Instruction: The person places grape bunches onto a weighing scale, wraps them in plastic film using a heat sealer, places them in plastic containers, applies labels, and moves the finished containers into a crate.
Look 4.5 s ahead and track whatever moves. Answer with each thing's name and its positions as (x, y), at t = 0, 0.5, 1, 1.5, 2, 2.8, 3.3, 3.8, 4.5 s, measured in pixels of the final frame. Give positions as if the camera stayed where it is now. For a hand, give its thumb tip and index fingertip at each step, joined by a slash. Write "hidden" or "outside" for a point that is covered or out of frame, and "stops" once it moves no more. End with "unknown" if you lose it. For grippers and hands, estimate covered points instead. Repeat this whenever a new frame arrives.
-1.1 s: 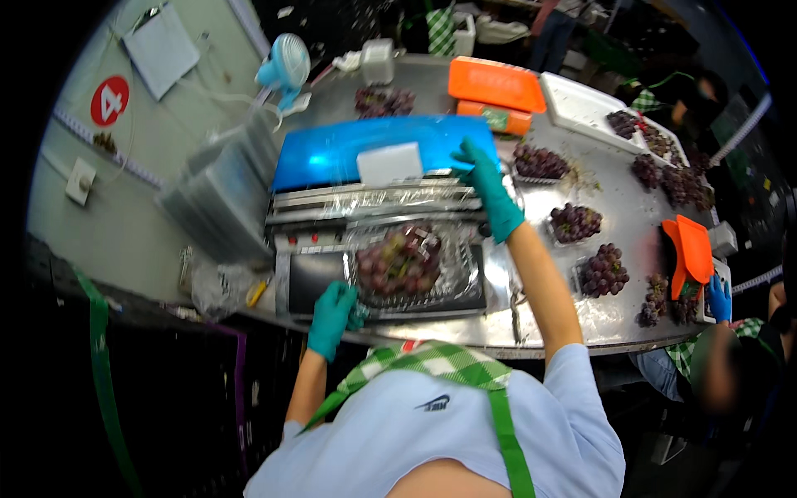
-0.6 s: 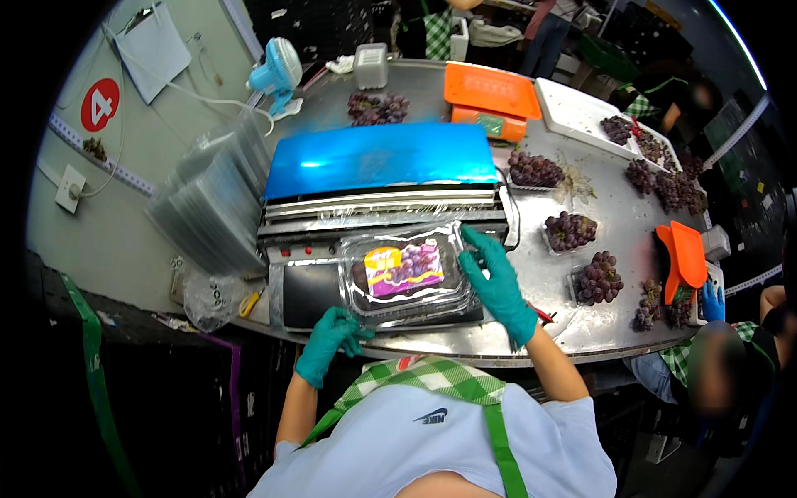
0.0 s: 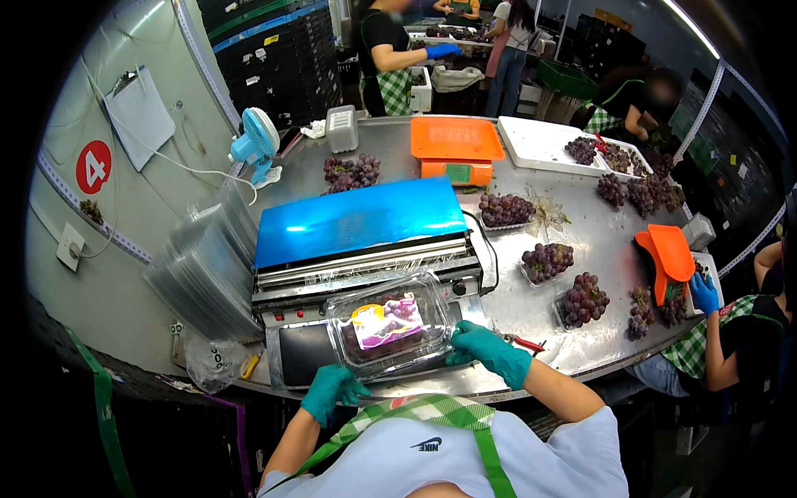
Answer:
clear plastic clamshell of grapes with purple label: (389, 325) (387, 324) (386, 325) (388, 326) (388, 331) (391, 327) (394, 327) (400, 346) outside
left hand: (351, 374)/(356, 380) (351, 371)/(358, 381) (349, 375)/(355, 378) (349, 374)/(357, 374) (349, 379)/(354, 375) (350, 376)/(354, 375) (349, 372)/(354, 371) (352, 385)/(358, 381) outside
right hand: (451, 342)/(450, 337) (449, 341)/(448, 338) (448, 343)/(448, 336) (448, 344)/(450, 335) (449, 347)/(453, 339) (447, 345)/(452, 338) (455, 348)/(458, 343) (460, 378)/(462, 373) outside

